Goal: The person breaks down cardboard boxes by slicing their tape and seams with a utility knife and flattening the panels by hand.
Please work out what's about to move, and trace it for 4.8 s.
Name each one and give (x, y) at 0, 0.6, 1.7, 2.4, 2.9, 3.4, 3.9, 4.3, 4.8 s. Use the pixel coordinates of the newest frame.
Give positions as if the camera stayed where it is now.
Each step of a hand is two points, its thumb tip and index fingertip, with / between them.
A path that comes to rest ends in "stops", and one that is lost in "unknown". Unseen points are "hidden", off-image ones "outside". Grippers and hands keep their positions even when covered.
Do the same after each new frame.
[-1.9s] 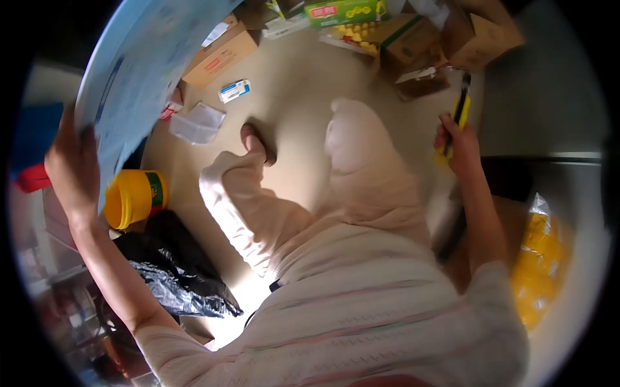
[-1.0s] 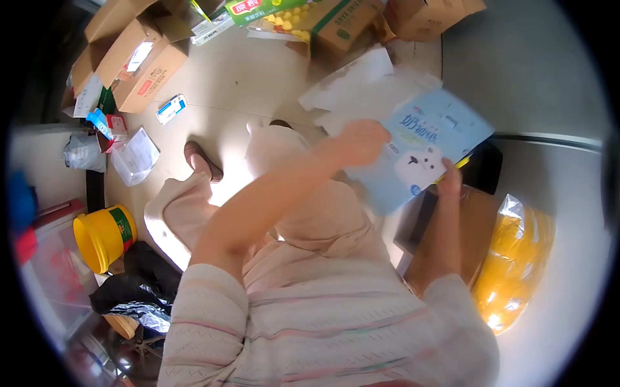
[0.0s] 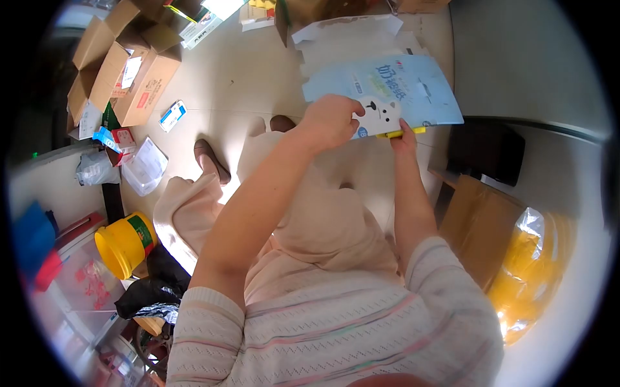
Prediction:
flattened blue and white carton: (373, 82) (352, 90) stops
yellow utility knife: (403, 133) (389, 180) (289, 43) (327, 23) (269, 51) (243, 45) (257, 70) (256, 63) (252, 68)
brown cardboard box with green stripe: (315, 12) (315, 12) (315, 12) outside (149, 100) (187, 117) (200, 107) (204, 110) (195, 117)
yellow egg tray: (262, 5) (262, 5) (262, 5) (202, 64) (148, 154) (206, 115) (187, 111) (180, 129) (112, 202)
left hand: (351, 121)/(357, 113) (358, 122)/(364, 115) (274, 34)/(264, 28) outside (145, 63)/(146, 63) (197, 73)/(195, 63) (184, 99)/(176, 78) (173, 124)/(168, 113) (113, 216)/(109, 214)
right hand: (400, 118)/(399, 115) (378, 176)/(380, 177) (269, 39)/(268, 40) (310, 20)/(308, 23) (242, 48)/(249, 46) (244, 70)/(249, 59) (251, 83)/(253, 79) (253, 78)/(255, 73) (248, 79)/(251, 75)

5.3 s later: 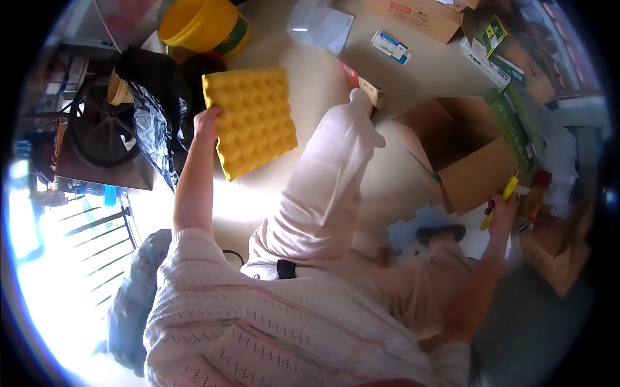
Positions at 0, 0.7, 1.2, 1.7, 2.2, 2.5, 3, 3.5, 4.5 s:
yellow utility knife: (503, 197) (515, 199) (514, 207) (477, 206) (487, 207) (488, 205) (484, 204) (478, 200) (460, 253)
brown cardboard box with green stripe: (458, 150) (497, 175) (505, 173) (498, 175) (483, 166) (482, 165) (486, 170) (507, 196) (485, 160)
yellow egg tray: (250, 121) (290, 131) stops
left hand: (220, 108)/(219, 110) (453, 198)/(475, 168) (447, 136)/(443, 127) (447, 150)/(442, 142) (444, 164)/(442, 158) (446, 167)/(444, 159) (450, 165)/(442, 153) (451, 149)/(456, 136) (454, 143)/(441, 121)
right hand: (493, 188)/(496, 187) (508, 190)/(510, 189) (516, 197)/(513, 194) (481, 200)/(481, 194) (489, 204)/(498, 191) (491, 201)/(498, 187) (488, 200)/(492, 187) (483, 192)/(484, 186) (461, 253)/(462, 230)

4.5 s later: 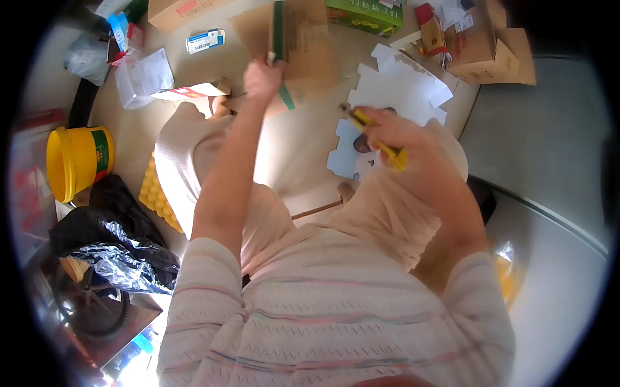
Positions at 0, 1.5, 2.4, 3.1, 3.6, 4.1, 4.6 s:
yellow utility knife: (374, 134) outside outside (417, 81) (438, 123) (466, 156) (460, 175)
brown cardboard box with green stripe: (289, 48) (347, 75) (348, 70) (340, 70) (339, 68) (334, 62) (326, 51)
left hand: (284, 62)/(262, 58) (259, 18)/(264, 20) (254, 23)/(257, 20) (248, 30)/(250, 28) (244, 32)/(244, 30) (243, 32)/(246, 29) (230, 26)/(243, 27)
right hand: (372, 134)/(357, 116) (409, 19)/outside (406, 17)/outside (444, 110)/(419, 61) (464, 157)/(445, 109) (476, 177)/(469, 143) (470, 165)/(461, 140)

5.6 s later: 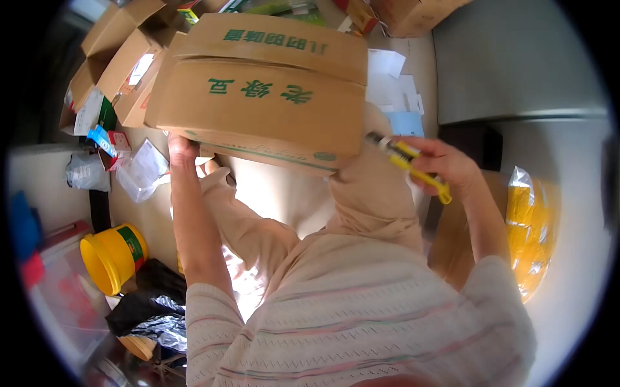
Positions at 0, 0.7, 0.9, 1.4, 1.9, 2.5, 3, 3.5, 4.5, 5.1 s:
yellow utility knife: (412, 164) outside outside (273, 53) (275, 59) (328, 63) (302, 70) (282, 69) (252, 63) (288, 137)
brown cardboard box with green stripe: (262, 92) (260, 94) (258, 86) (243, 103) (238, 122) (252, 117) (268, 125) (254, 137) (239, 142) (234, 180)
left hand: (177, 112)/(185, 107) (180, 104)/(187, 98) (171, 106)/(174, 102) (249, 113)/(214, 89) (213, 126)/(183, 104) (188, 135)/(175, 118) (230, 131)/(225, 115) (261, 167)/(268, 151) (248, 154)/(252, 140) (190, 158)/(193, 147)
right hand: (417, 157)/(398, 134) (320, 13)/outside (316, 3)/outside (274, 68)/(279, 52) (272, 74)/(274, 59) (327, 85)/(320, 60) (301, 86)/(300, 66) (284, 88)/(277, 61) (230, 75)/(242, 71) (285, 136)/(279, 130)

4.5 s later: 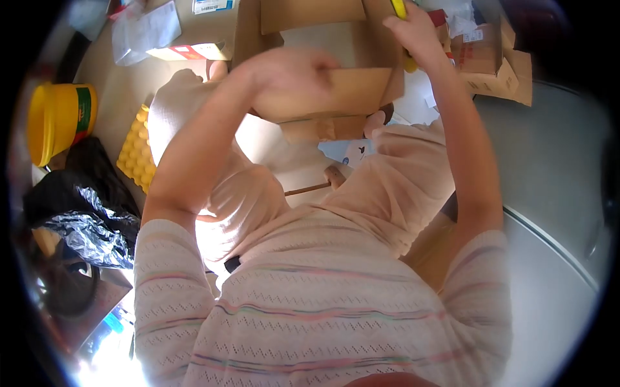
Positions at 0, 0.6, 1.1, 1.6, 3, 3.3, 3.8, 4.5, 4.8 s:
yellow utility knife: (402, 19) (360, 98) (345, 74) (344, 76) (331, 80) (343, 95) (361, 86) (341, 149) (390, 139)
brown cardboard box with green stripe: (320, 68) (272, 100) (268, 92) (265, 95) (280, 106) (285, 106) (281, 109) (282, 113) (294, 108)
left hand: (323, 87)/(330, 75) (246, 43)/(251, 34) (238, 39)/(245, 31) (301, 22)/(269, 1) (304, 14)/(276, 12) (307, 17)/(287, 10) (299, 17)/(276, 18) (287, 14)/(271, 18) outside
right hand: (375, 8)/(382, 14) (361, 96)/(354, 86) (343, 79)/(340, 62) (340, 77)/(330, 63) (340, 92)/(334, 81) (350, 107)/(341, 93) (359, 89)/(353, 84) (350, 156)/(346, 148) (388, 143)/(382, 134)

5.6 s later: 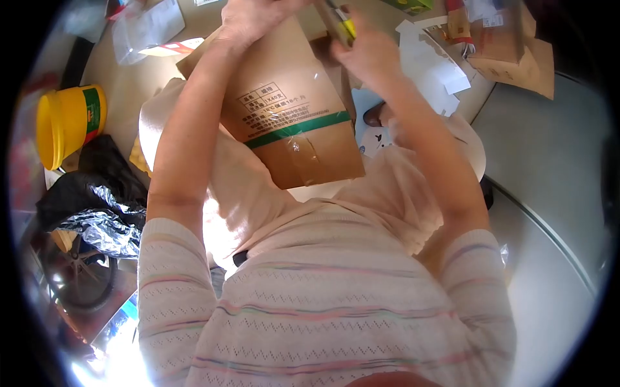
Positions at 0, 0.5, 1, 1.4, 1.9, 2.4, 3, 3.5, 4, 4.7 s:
yellow utility knife: (344, 23) (437, 36) (394, 100) (443, 208) (377, 104) (494, 69) hidden hidden hidden hidden
brown cardboard box with green stripe: (289, 102) (313, 90) (291, 95) (299, 93) (294, 82) (376, 64) outside hidden hidden (403, 33)
left hand: outside outside outside outside outside outside (324, 28)/outside outside outside (398, 22)/(361, 5)
right hand: (329, 42)/(350, 13) (416, 10)/(416, 0) (383, 103)/(385, 98) (399, 173)/(401, 168) (358, 125)/(365, 88) (479, 83)/(475, 69) unknown

